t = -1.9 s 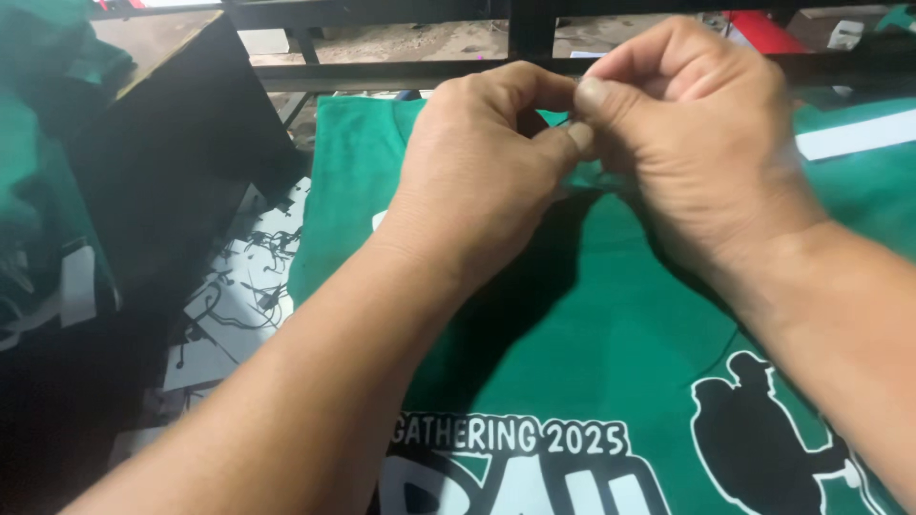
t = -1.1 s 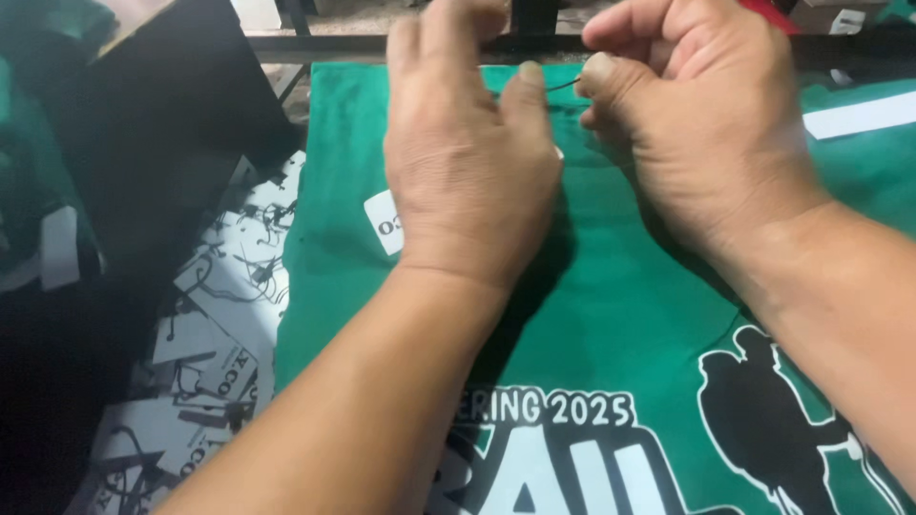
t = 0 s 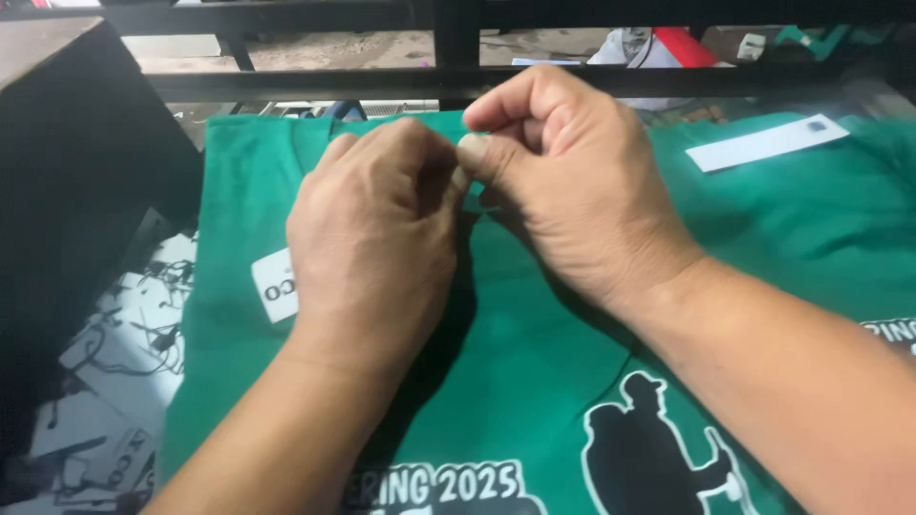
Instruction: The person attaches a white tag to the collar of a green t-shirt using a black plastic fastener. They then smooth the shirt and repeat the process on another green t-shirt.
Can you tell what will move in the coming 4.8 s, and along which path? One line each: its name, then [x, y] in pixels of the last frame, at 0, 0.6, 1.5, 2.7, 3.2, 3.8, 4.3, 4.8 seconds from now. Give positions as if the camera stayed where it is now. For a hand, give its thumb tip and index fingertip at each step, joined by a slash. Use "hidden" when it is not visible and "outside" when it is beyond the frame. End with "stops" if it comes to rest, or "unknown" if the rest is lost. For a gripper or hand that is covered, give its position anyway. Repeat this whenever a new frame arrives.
white printed hang tag: [276, 283] [276, 283] [412, 210] [416, 288] [448, 273] [448, 271] [450, 270] [445, 263]
black string tag fastener: [469, 183] [460, 162] [416, 156] [459, 154] [464, 161] [463, 164] [452, 176] [430, 161]
left hand: [464, 168]/[443, 181] [432, 155]/[418, 169] [390, 135]/[392, 153] [451, 162]/[452, 155] [467, 179]/[452, 176] [463, 171]/[449, 174] [446, 159]/[434, 163] [391, 160]/[405, 158]
right hand: [454, 144]/[472, 132] [482, 136]/[487, 110] [450, 184]/[451, 159] [451, 155]/[469, 173] [470, 149]/[479, 179] [462, 155]/[475, 182] [464, 148]/[470, 170] [475, 176]/[467, 163]

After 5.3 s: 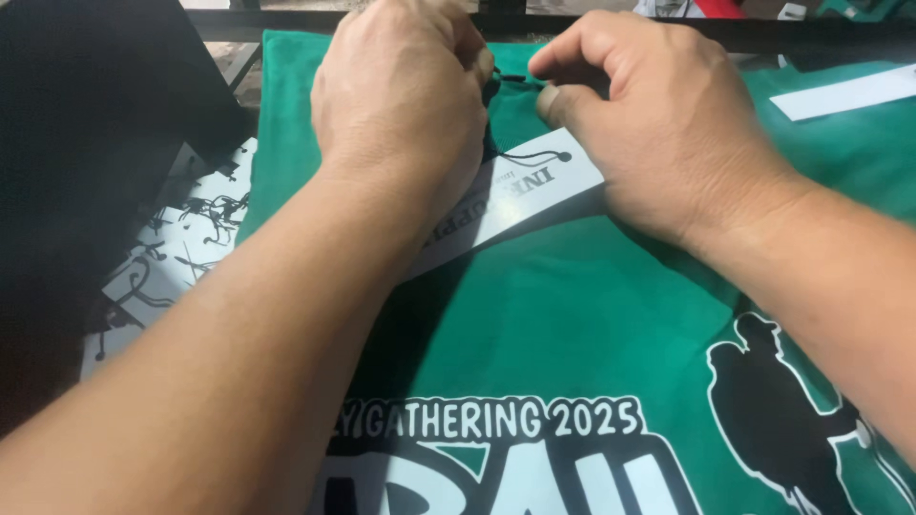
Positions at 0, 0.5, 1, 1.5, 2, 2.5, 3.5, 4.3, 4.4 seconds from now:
white printed hang tag: [501, 203] [498, 203] [485, 219] [493, 234] [507, 235] [486, 229] [480, 220] stops
left hand: [466, 71]/[472, 79] [475, 71]/[477, 83] [451, 76]/[483, 84] [479, 64]/[469, 86] [488, 69]/[478, 87] [493, 66]/[481, 82] [501, 50]/[488, 81] [487, 61]/[476, 74] [487, 62]/[476, 76]
right hand: [548, 94]/[536, 74] [549, 95]/[533, 80] [533, 79]/[529, 75] [535, 73]/[522, 64] [525, 71]/[524, 70] [518, 67]/[519, 66] [512, 64]/[523, 62] [548, 70]/[531, 68] [522, 69]/[519, 66]

